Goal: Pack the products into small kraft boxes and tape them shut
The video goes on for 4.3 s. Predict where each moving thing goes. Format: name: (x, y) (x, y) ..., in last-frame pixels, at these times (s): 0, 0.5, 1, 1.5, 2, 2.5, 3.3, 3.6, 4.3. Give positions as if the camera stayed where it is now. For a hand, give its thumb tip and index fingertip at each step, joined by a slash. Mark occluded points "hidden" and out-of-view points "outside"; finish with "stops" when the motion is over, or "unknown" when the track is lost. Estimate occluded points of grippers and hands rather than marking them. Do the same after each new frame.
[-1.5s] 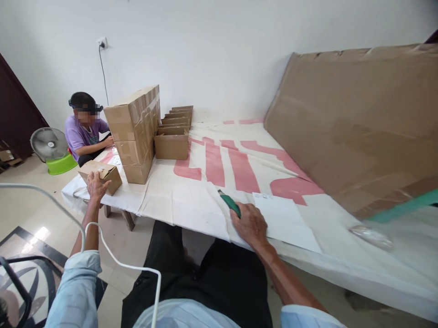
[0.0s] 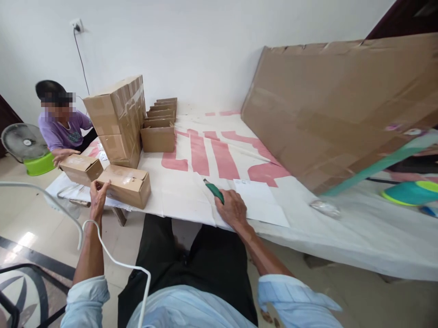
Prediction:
small taped kraft box: (124, 185) (159, 191) (167, 193) (175, 196) (175, 194) (172, 193) stops
green utility knife: (215, 191) (215, 190) (215, 191) (217, 190) (219, 185) (219, 195) (209, 198) (213, 201) (213, 201)
left hand: (109, 180)/(104, 182) (141, 201)/(139, 181) unknown
right hand: (217, 197)/(216, 192) (218, 197)/(217, 192) (219, 197)/(218, 193) (225, 195)/(220, 191) (225, 189)/(223, 188) (219, 197)/(219, 194) (210, 199)/(208, 197) (167, 210)/(169, 209) (164, 207)/(163, 213)

